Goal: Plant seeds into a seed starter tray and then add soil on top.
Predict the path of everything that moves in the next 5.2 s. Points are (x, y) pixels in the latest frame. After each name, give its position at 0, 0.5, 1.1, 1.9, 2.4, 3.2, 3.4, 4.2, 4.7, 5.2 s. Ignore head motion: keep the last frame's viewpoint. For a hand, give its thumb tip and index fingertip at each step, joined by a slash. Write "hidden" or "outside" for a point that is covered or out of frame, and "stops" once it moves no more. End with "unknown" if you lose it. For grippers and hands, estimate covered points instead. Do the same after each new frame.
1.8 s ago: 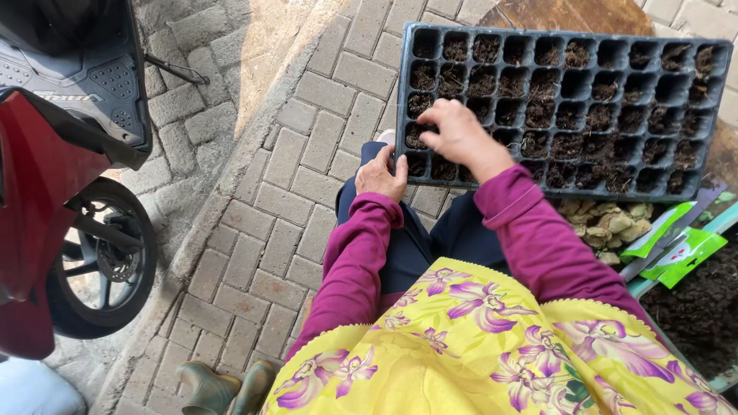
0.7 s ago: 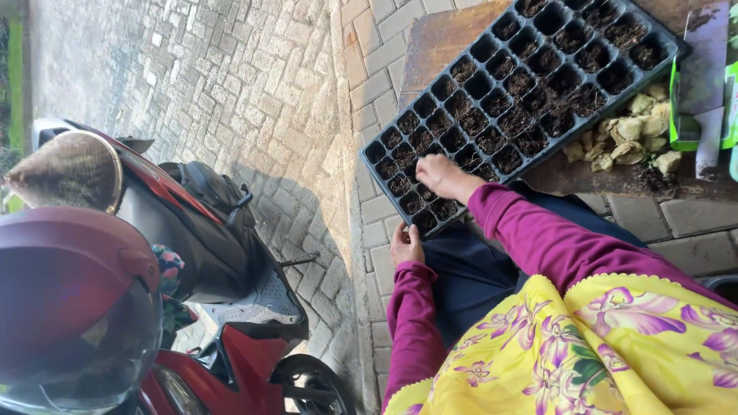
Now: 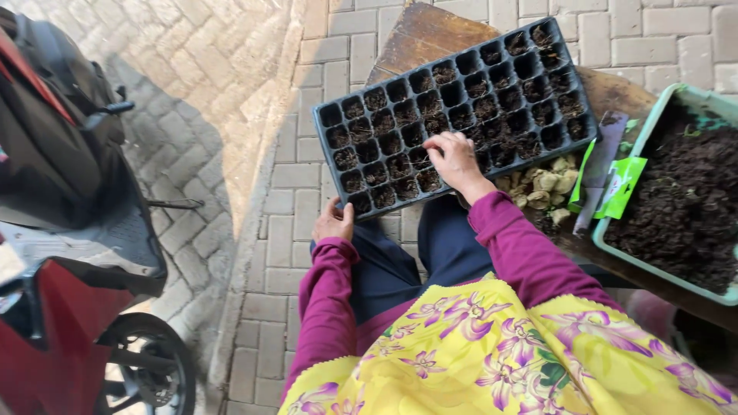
right hand: (429, 149)/(428, 148) (507, 157)/(510, 156) (486, 159)/(483, 151) (475, 153)/(471, 147) (529, 146)/(524, 145) (523, 140)/(520, 136) (530, 116)/(536, 100) (527, 86)/(527, 86) (498, 113)/(491, 100) (515, 81)/(519, 67)

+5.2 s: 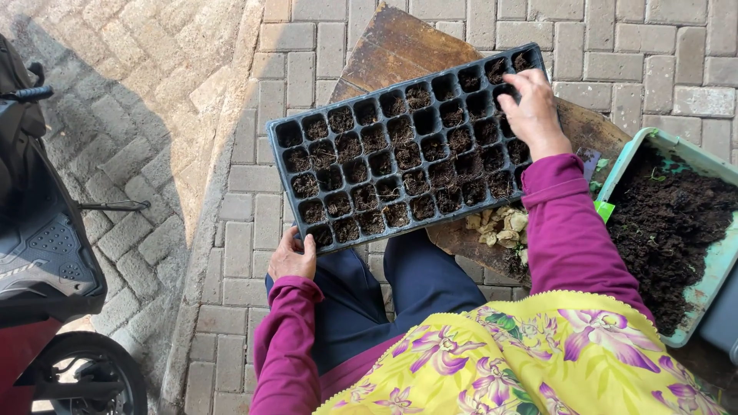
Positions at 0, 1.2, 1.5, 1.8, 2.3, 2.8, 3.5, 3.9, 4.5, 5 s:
right hand: (501, 97)/(507, 79) (451, 113)/(450, 108) (414, 145)/(407, 130) (421, 134)/(419, 126) (422, 130)/(426, 127) (384, 159)/(381, 154) (332, 155)/(328, 144) (340, 145)/(338, 143) (383, 96)/(382, 101) (390, 189)/(381, 179)

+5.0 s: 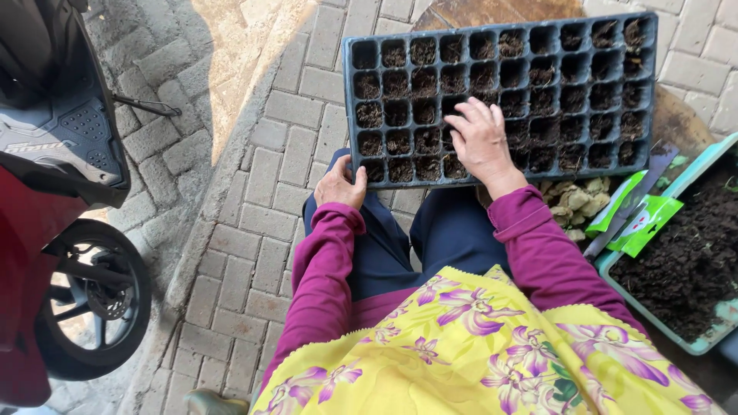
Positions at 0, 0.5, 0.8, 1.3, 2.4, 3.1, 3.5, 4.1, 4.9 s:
right hand: (451, 135)/(444, 122) (438, 159)/(435, 150) (401, 163)/(396, 155) (424, 181)/(422, 178) (542, 148)/(555, 139) (541, 126)/(542, 124) (620, 51)/(632, 31) (603, 41)/(605, 40) (487, 62)/(488, 60)

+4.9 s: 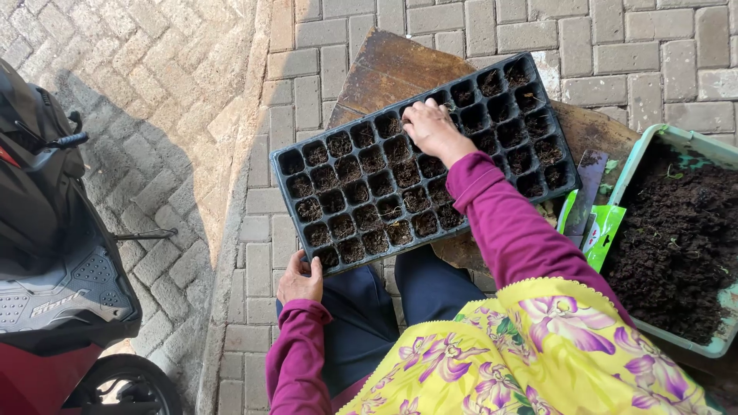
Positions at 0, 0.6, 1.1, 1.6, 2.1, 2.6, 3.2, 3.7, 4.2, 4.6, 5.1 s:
right hand: (405, 127)/(408, 123) (453, 88)/(453, 88) (525, 99)/(521, 95) (522, 143)/(524, 138) (462, 129)/(456, 120) (472, 160)/(472, 151) (485, 210)/(487, 206) (455, 217)/(457, 212) (513, 108)/(510, 106) (437, 177)/(437, 172) (394, 194)/(396, 182)

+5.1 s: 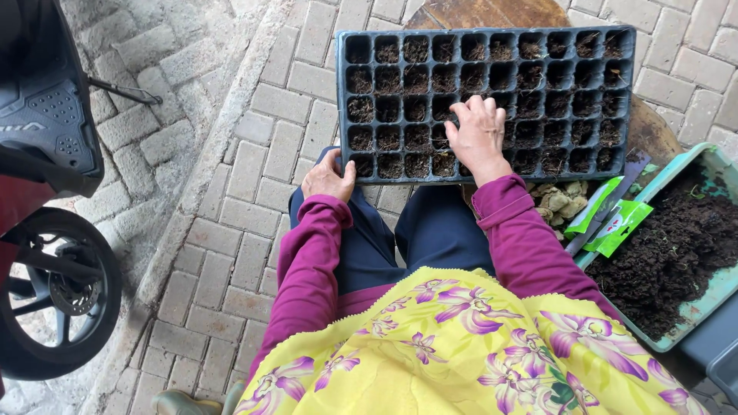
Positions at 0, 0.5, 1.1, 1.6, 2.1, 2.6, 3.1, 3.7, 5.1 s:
gray plastic basin of muddy water: hidden hidden hidden hidden hidden (539, 357) (539, 357) (539, 357) (485, 314)
left hand: (351, 163)/(341, 153) (353, 163)/(341, 152) (353, 162)/(343, 152) (355, 161)/(343, 150) (357, 156)/(344, 146) (338, 156)/(327, 143) (325, 140)/(310, 127) (324, 126)/(306, 109) (433, 114)/(414, 76)
right hand: (445, 123)/(451, 111) (456, 119)/(452, 106) (463, 139)/(462, 134) (440, 152)/(443, 150) (566, 177)/(568, 175) (578, 219)/(584, 209) (682, 351)/(715, 362) (521, 349)/(522, 345) (436, 329)/(426, 329)

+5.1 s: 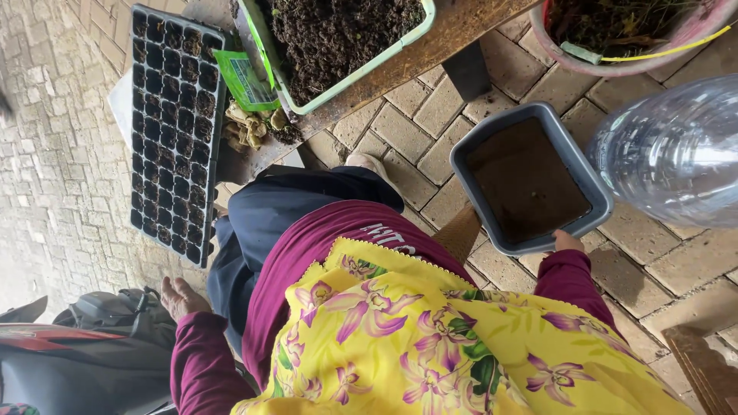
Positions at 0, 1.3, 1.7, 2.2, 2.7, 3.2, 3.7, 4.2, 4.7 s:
gray plastic basin of muddy water: (530, 178) (514, 190) (529, 203) (214, 354) outside (19, 357) (74, 320) (82, 323) (94, 323)
left hand: (174, 281)/(162, 280) (170, 264)/(156, 252) (366, 188)/(358, 173) (277, 229)/(294, 142) (175, 289)/(173, 221) (142, 299)/(142, 265) (155, 305)/(169, 279) (157, 306)/(178, 291) (195, 294)/(202, 277)
right hand: (555, 230)/(557, 238) (594, 243)/(595, 239) (673, 266)/(672, 259) (674, 273)/(664, 233) (375, 179)/(366, 154) (161, 241)/(180, 228) (176, 251)/(179, 235) (65, 244)/(49, 240) (52, 89)/(39, 84)

